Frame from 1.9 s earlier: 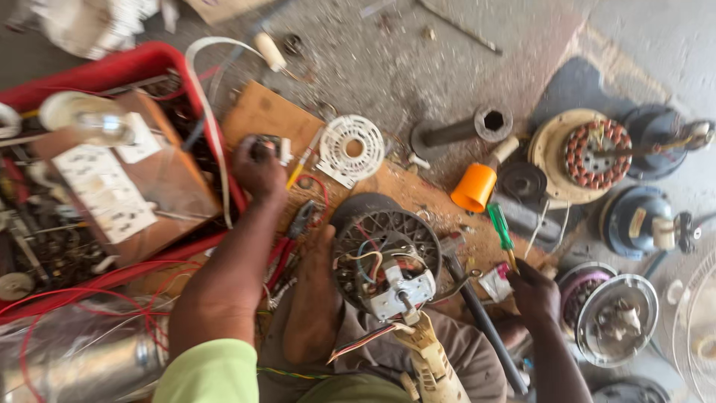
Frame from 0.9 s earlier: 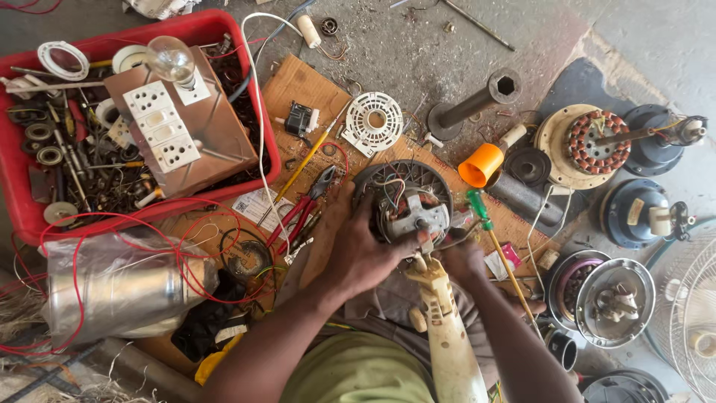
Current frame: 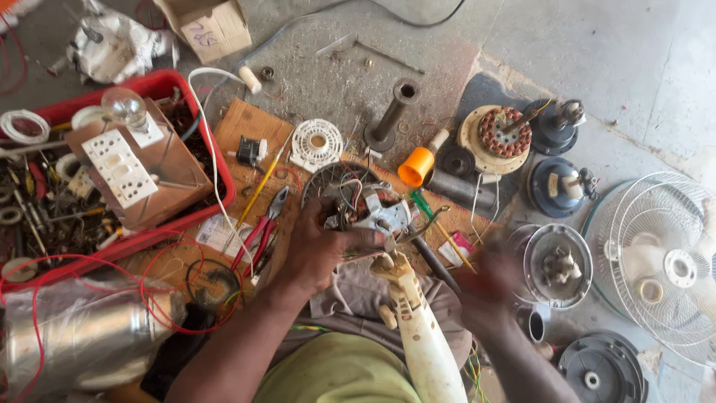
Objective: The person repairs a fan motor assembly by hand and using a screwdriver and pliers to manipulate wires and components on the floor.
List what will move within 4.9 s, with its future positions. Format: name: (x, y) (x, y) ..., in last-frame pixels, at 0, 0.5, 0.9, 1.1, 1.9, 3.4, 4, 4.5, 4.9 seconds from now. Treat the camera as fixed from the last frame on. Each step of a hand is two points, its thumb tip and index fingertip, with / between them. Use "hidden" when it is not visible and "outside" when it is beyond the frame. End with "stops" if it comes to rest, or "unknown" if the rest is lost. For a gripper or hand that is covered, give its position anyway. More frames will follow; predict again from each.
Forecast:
fan motor assembly with cream arm: (375, 215) (361, 219) (355, 219) (358, 216) (358, 218) (350, 218) stops
red-handled long-nose pliers: hidden (490, 248) (423, 250) (417, 237) (419, 241) (432, 240) (421, 243) (443, 227) (436, 242)
left hand: (371, 243)/(358, 206) (362, 242)/(348, 189) (365, 234)/(335, 208) (372, 226)/(323, 208) (299, 218)/(298, 219) (301, 240)/(305, 251) (296, 243)/(296, 240) stops
right hand: (438, 266)/(448, 218) (460, 273)/(470, 240) (417, 281)/(405, 255) (408, 265)/(386, 240) (402, 252)/(386, 247) (425, 272)/(438, 234) (402, 251)/(405, 210) (428, 262)/(443, 216) (424, 275)/(439, 234)

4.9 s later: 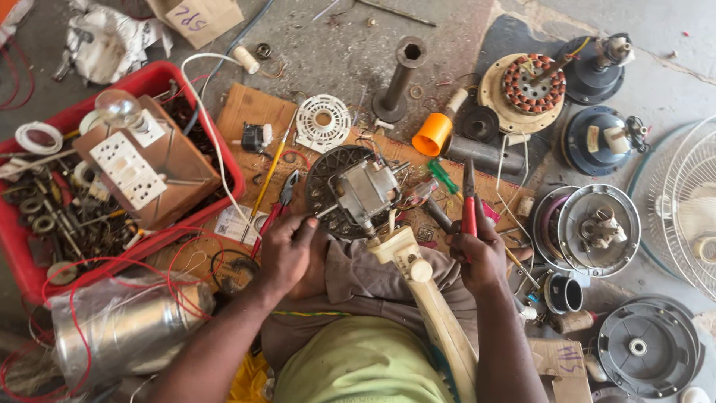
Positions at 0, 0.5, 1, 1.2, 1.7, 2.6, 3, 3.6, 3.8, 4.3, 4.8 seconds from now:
fan motor assembly with cream arm: (367, 189) (364, 192) (358, 194) (339, 196) (350, 198) (381, 203) (376, 192) (361, 203) (355, 198) (358, 191) (361, 186)
red-handled long-nose pliers: (469, 206) (466, 211) (453, 222) (418, 223) (405, 204) (698, 315) (476, 191) (443, 218) (432, 200) (405, 155) (405, 155)
left hand: (316, 218)/(315, 216) (306, 223)/(304, 221) (291, 189)/(287, 205) (333, 149)/(335, 148) (378, 134)/(375, 131) (363, 214)/(376, 174) (364, 202)/(372, 146) (358, 216)/(363, 173) (360, 204)/(357, 170) (362, 177)/(354, 176) (313, 223)/(307, 216)
right hand: (458, 242)/(472, 197) (456, 246)/(469, 205) (444, 244)/(447, 232) (422, 259)/(425, 235) (413, 246)/(433, 207) (529, 279)/(525, 226) (477, 249)/(488, 222) (440, 235)/(448, 205) (423, 231)/(432, 208) (398, 200)/(390, 197) (404, 153)/(396, 142)

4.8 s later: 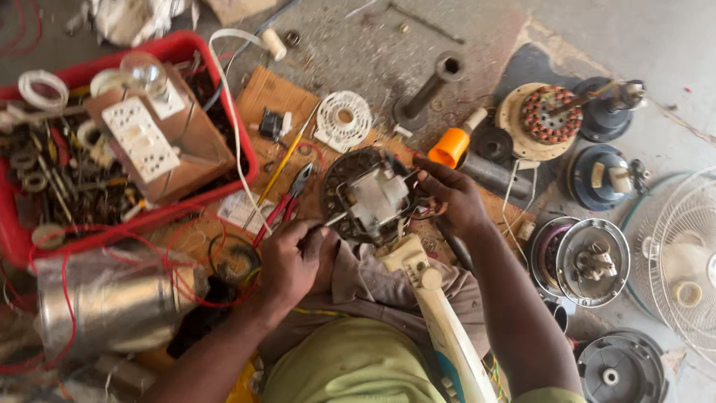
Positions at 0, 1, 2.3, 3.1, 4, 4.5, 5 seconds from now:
fan motor assembly with cream arm: (378, 199) (386, 201) (389, 206) (392, 207) (402, 217) (383, 197) (389, 205)
left hand: (327, 231)/(320, 223) (323, 239)/(323, 229) (322, 240)/(324, 243) (308, 232)/(319, 267) (327, 242)/(334, 253) (347, 194)/(341, 179) (398, 166)/(388, 165)
right hand: (424, 172)/(415, 159) (424, 168)/(432, 187) (431, 189)/(425, 188) (428, 172)/(447, 203) (450, 228)/(450, 224) (431, 243)/(434, 212) (438, 249)/(440, 237)

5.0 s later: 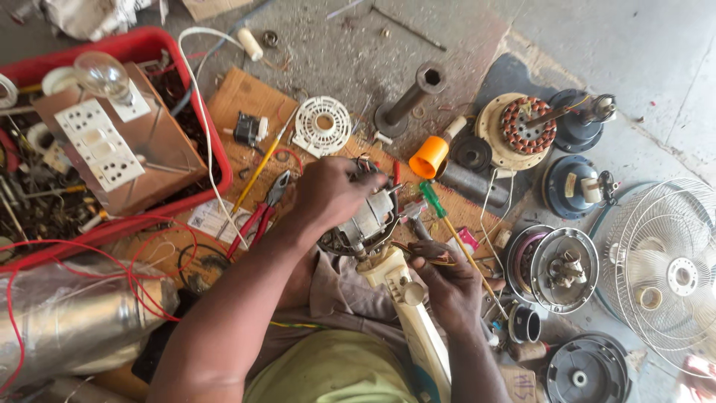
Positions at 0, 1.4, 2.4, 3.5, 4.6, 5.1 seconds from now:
small red-handled wire cutter: hidden hidden hidden (402, 264) hidden (438, 307)
left hand: (377, 179)/(366, 177) (409, 240)/(415, 229) (404, 226)/(399, 229) (401, 206)/(389, 185) (406, 187)/(406, 174) (398, 190)/(404, 185)
right hand: (416, 264)/(418, 251) (386, 183)/(383, 161) (424, 232)/(423, 222) (426, 235)/(428, 224) (376, 261)/(376, 245) (464, 311)/(456, 299)

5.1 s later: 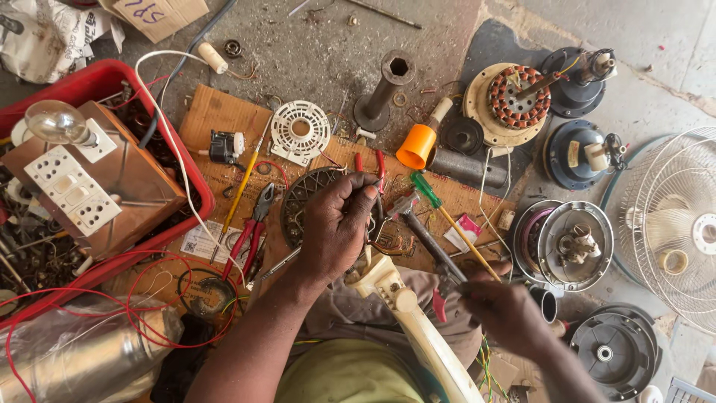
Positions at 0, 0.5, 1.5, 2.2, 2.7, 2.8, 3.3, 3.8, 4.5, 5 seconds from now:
fan motor assembly with cream arm: (341, 224) (347, 219) (355, 210) (355, 212) (348, 215) (344, 216) stops
small red-handled wire cutter: (440, 300) (440, 293) (404, 200) (403, 197) (409, 228) (411, 234) (419, 272) stops
left hand: (373, 192)/(379, 186) (385, 194)/(389, 188) (390, 192)/(394, 193) (400, 204)/(392, 196) (405, 219)/(359, 158) (394, 219)/(347, 160) (368, 234)/(376, 222) (373, 232)/(378, 226) (379, 231)/(380, 231) (371, 223)/(368, 222)
right hand: (466, 302)/(457, 290) (432, 310)/(429, 283) (390, 217)/(415, 175) (395, 217)/(411, 180) (421, 235)/(446, 204) (414, 245)/(445, 210) (403, 196)/(396, 182) (376, 190)/(377, 178) (399, 238)/(399, 227) (396, 246)/(389, 237)

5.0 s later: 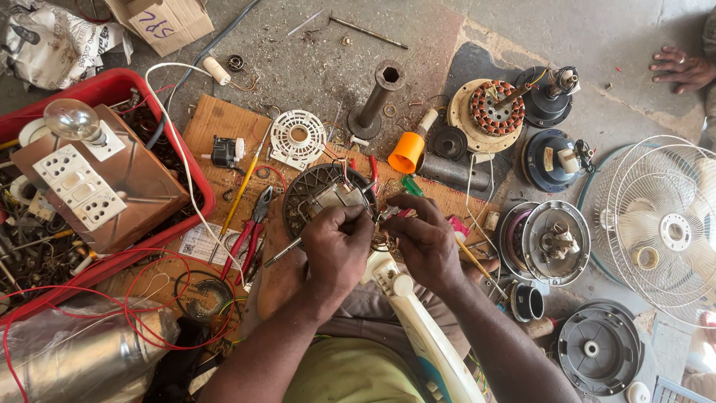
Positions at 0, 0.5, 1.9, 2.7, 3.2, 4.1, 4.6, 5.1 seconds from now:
left hand: (368, 213)/(365, 212) (370, 215)/(369, 211) (339, 235)/(337, 235) (363, 215)/(355, 217) (362, 219)/(366, 214) (363, 217)/(364, 212) (357, 224)/(359, 224) (368, 227)/(359, 226)
right hand: (391, 233)/(384, 225) (391, 231)/(380, 219) (343, 159)/(357, 170) (382, 226)/(382, 217) (387, 228)/(380, 221) (393, 204)/(393, 200) (370, 204)/(367, 177) (383, 230)/(383, 220)

